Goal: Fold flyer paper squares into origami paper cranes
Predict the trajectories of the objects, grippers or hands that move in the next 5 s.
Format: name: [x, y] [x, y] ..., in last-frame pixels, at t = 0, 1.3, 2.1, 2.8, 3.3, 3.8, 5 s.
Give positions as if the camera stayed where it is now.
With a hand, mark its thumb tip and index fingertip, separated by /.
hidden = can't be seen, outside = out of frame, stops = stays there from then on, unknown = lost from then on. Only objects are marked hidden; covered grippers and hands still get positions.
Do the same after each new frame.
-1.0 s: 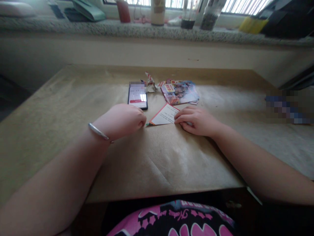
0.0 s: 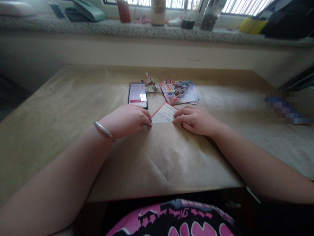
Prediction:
left hand: [142, 123]/[150, 127] [143, 120]/[143, 123] [149, 120]/[150, 114] [157, 120]/[156, 120] [158, 122]/[164, 123] [161, 133]/[164, 127] [163, 124]/[154, 130]
right hand: [181, 122]/[173, 124] [193, 118]/[190, 119] [183, 116]/[184, 115] [188, 122]/[188, 123] [185, 127]/[185, 129] [183, 127]/[183, 130] [174, 124]/[172, 127]

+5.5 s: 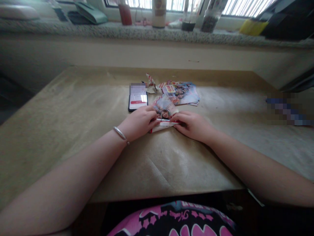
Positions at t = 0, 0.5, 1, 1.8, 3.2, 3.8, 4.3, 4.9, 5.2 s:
left hand: [160, 121]/[155, 124] [159, 120]/[154, 121] [155, 118]/[155, 119] [151, 122]/[151, 126] [162, 126]/[161, 126] [163, 127]/[164, 125] [164, 128]/[167, 123] stops

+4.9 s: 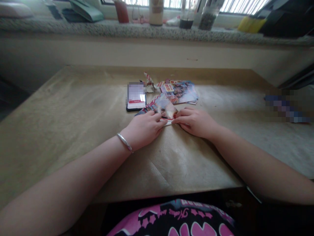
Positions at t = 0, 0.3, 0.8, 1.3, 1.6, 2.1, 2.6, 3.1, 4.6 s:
left hand: [164, 127]/[167, 123] [164, 127]/[167, 123] [164, 127]/[167, 123] [163, 128]/[167, 123] [163, 128]/[167, 123] [163, 128]/[166, 123] [163, 128]/[167, 123] [164, 128]/[167, 123] [155, 133]/[166, 127]
right hand: [179, 122]/[172, 124] [179, 124]/[172, 126] [183, 122]/[177, 125] [190, 121]/[183, 123] [193, 120]/[187, 123] [194, 120]/[188, 123] [186, 122]/[179, 124] [180, 126]/[170, 127] [178, 126]/[170, 127]

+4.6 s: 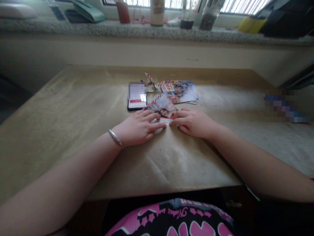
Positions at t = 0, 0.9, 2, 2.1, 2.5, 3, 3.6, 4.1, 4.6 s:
flyer paper square with red border: [162, 111] [162, 112] [162, 113] [162, 113] [162, 113] [162, 113] [162, 114] [164, 115] [171, 116]
left hand: [155, 131]/[166, 126] [149, 129]/[160, 129] [143, 129]/[150, 135] [143, 129]/[150, 135] [144, 129]/[150, 135] [144, 129]/[149, 135] [143, 130]/[147, 136] [153, 130]/[157, 122] [155, 127]/[165, 130]
right hand: [178, 125]/[170, 126] [178, 125]/[170, 126] [178, 126]/[172, 126] [177, 127]/[169, 126] [177, 128]/[168, 127] [184, 125]/[179, 128] [192, 123]/[188, 126] [193, 116]/[187, 117] [184, 115]/[177, 99]

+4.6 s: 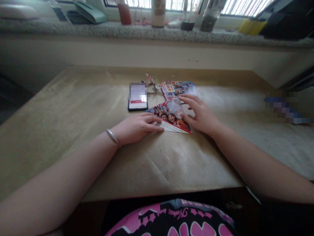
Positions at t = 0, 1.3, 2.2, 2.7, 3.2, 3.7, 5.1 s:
flyer paper square with red border: [171, 117] [176, 120] [169, 110] [167, 109] [168, 108] [170, 111] [176, 115]
left hand: [154, 127]/[164, 131] [153, 126]/[164, 122] [156, 129]/[163, 122] [155, 129]/[163, 119] [155, 127]/[163, 118] [157, 131]/[163, 120] [156, 129]/[164, 125]
right hand: [183, 115]/[177, 99] [188, 106]/[185, 107] [178, 117]/[176, 114] [177, 125]/[169, 115] [175, 121]/[169, 110] [174, 123]/[171, 124] [181, 113]/[183, 115]

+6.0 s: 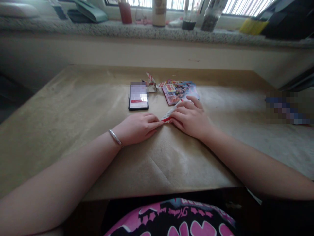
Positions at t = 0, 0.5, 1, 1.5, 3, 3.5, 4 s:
left hand: [157, 129]/[164, 124] [157, 129]/[165, 124] [157, 129]/[163, 124] [157, 128]/[163, 123] [152, 126]/[158, 126] [151, 126]/[158, 126] [156, 127]/[161, 125]

